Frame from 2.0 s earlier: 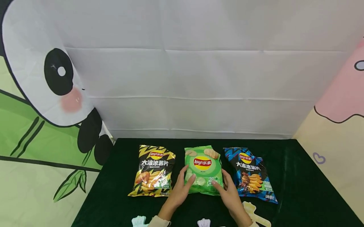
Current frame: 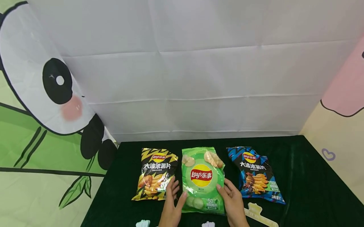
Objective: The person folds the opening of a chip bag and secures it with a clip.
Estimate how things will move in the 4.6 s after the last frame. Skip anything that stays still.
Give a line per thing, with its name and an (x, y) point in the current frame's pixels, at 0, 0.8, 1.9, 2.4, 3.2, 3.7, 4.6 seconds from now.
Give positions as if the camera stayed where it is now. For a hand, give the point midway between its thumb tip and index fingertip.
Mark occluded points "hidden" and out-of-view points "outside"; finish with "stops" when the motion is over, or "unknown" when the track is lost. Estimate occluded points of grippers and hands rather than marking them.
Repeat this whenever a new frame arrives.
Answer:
green Lay's chip bag: (202, 180) (200, 181) (200, 186) (200, 187) (201, 187) (201, 188) (201, 190)
left hand: (175, 180) (195, 149) (201, 156) (200, 155) (199, 159) (200, 161) (202, 166)
right hand: (211, 178) (212, 179) (216, 177) (217, 176) (217, 179) (220, 178) (210, 178)

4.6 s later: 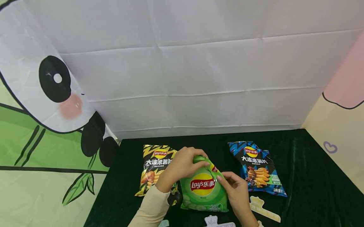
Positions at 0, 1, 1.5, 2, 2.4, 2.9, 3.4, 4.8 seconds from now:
purple bag clip: (213, 223) (213, 223) (213, 223) (213, 223) (214, 226) (216, 215) (225, 192) (217, 173)
left hand: (204, 161) (202, 159) (200, 158) (200, 158) (200, 158) (200, 158) (201, 159) (195, 157)
right hand: (212, 173) (218, 174) (219, 193) (208, 223) (211, 225) (213, 213) (222, 193) (218, 171)

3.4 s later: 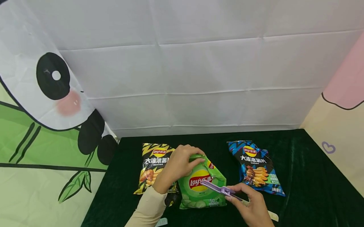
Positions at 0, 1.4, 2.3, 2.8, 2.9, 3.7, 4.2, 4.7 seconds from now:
green Lay's chip bag: (201, 183) (202, 185) (203, 182) (203, 180) (203, 180) (204, 176) (205, 166) (205, 159)
purple bag clip: (224, 190) (216, 171) (217, 169) (217, 167) (215, 165) (217, 161) (215, 150) (215, 145)
left hand: (200, 157) (194, 155) (177, 173) (187, 192) (187, 192) (186, 189) (189, 182) (190, 173)
right hand: (221, 192) (217, 169) (218, 164) (218, 164) (216, 167) (209, 193) (213, 179) (214, 171)

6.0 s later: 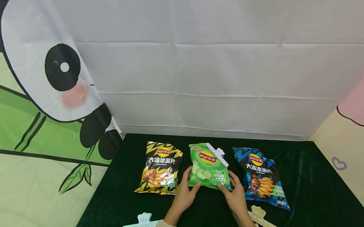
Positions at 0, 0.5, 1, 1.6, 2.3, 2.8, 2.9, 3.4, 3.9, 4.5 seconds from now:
blue and black Lay's chip bag: (260, 177) (260, 177) (260, 177) (259, 175) (259, 175) (261, 174) (261, 173) (261, 171) (260, 168) (244, 171)
left hand: (191, 172) (196, 167) (224, 173) (242, 182) (246, 185) (249, 185) (249, 185) (247, 185) (244, 185) (227, 187)
right hand: (219, 175) (225, 175) (251, 179) (274, 178) (273, 183) (275, 182) (275, 182) (274, 181) (271, 178) (255, 180)

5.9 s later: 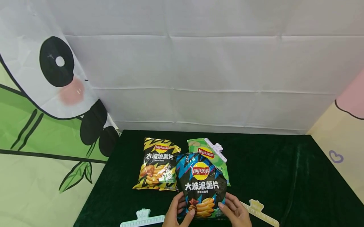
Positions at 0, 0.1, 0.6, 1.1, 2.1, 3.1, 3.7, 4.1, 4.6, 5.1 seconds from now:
blue and black Lay's chip bag: (201, 186) (201, 187) (200, 195) (199, 196) (199, 201) (200, 203) (201, 205) stops
left hand: (185, 196) (184, 197) (184, 201) (182, 196) (193, 167) (192, 171) (197, 172) (194, 175) stops
right hand: (216, 194) (215, 195) (215, 196) (214, 185) (216, 186) (217, 191) (216, 188) (214, 192) (231, 184) (247, 201)

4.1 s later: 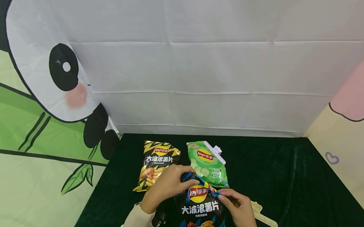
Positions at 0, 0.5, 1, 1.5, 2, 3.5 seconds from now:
cream bag clip: (259, 214) (259, 214) (253, 210) (249, 205) (240, 190) (212, 189)
right hand: (213, 193) (230, 186) (246, 202) (243, 198) (237, 185) (210, 181)

